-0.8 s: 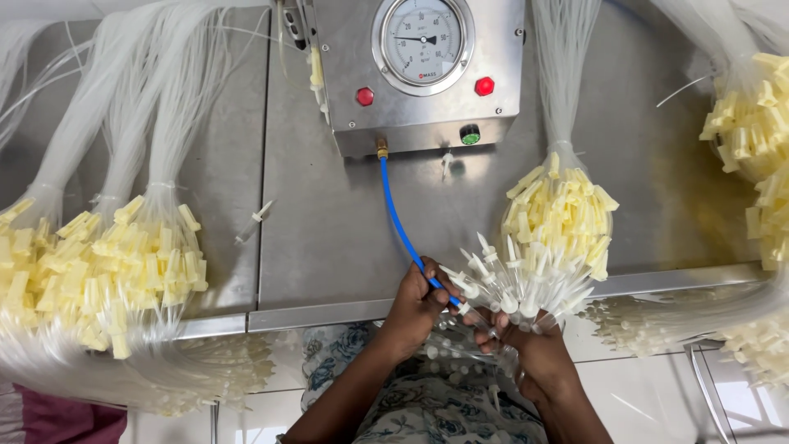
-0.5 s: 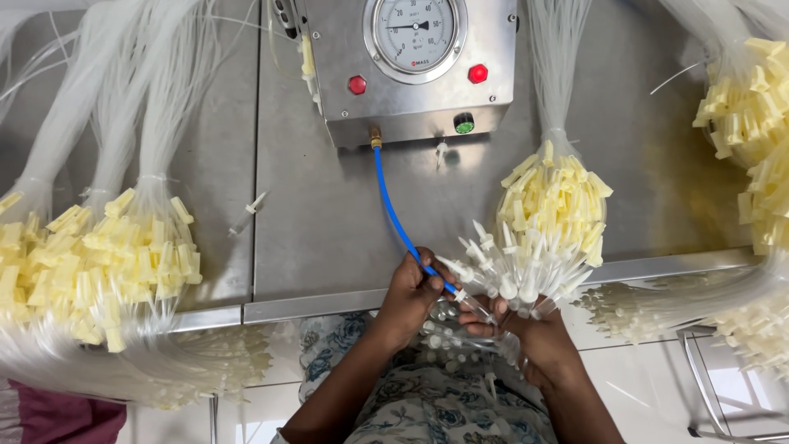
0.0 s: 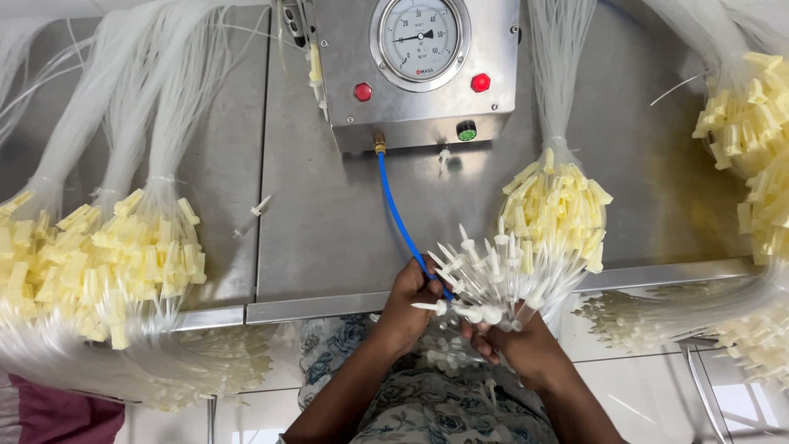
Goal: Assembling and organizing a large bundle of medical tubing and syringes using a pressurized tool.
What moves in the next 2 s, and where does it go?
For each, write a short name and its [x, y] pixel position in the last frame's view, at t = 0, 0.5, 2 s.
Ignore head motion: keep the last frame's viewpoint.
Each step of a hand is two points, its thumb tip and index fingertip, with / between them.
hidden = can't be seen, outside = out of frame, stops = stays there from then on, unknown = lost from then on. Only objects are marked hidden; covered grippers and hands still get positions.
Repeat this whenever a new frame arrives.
bundle of clear tubing with white spikes: [493, 286] [553, 310] [716, 263]
left hand: [440, 283]/[438, 274] [439, 275]/[433, 265] outside
right hand: [478, 324]/[471, 311] [548, 361]/[550, 324] [687, 277]/[651, 256]

